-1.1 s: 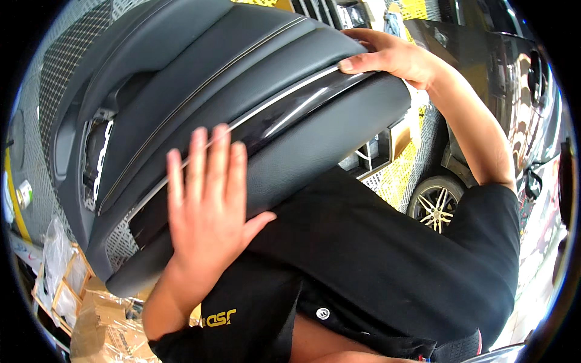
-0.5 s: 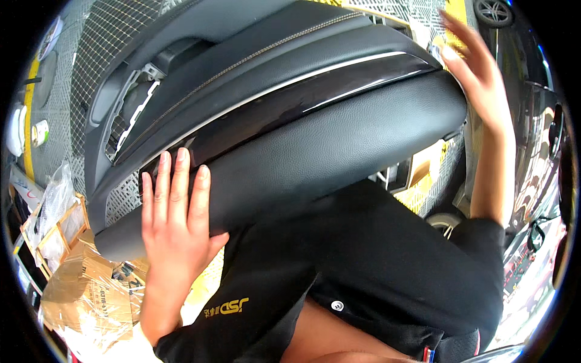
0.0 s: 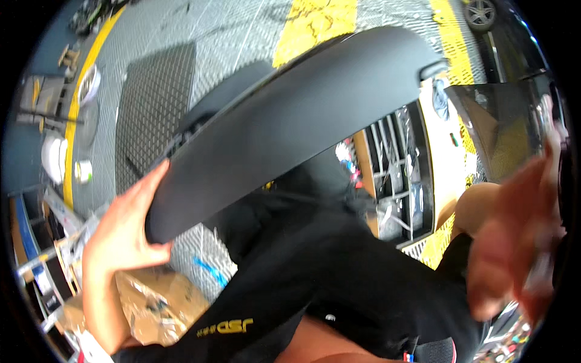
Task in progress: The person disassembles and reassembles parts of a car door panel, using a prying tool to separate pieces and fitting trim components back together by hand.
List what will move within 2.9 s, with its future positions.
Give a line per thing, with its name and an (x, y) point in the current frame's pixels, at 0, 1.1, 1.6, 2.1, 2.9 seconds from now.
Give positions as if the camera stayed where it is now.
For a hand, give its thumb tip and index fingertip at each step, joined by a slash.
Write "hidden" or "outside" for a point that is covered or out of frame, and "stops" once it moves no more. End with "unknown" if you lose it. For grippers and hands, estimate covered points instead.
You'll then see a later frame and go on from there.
black car door panel: (268, 132) (228, 72) (217, 83) stops
left hand: (164, 248)/(165, 167) (138, 105)/(144, 86) (159, 97)/(152, 105) (193, 27)/(195, 52) (208, 39)/(206, 60)
right hand: (519, 210)/(555, 159) (268, 21)/(263, 16) (234, 28)/(226, 24) (225, 34)/(221, 31) (233, 56)/(242, 59)

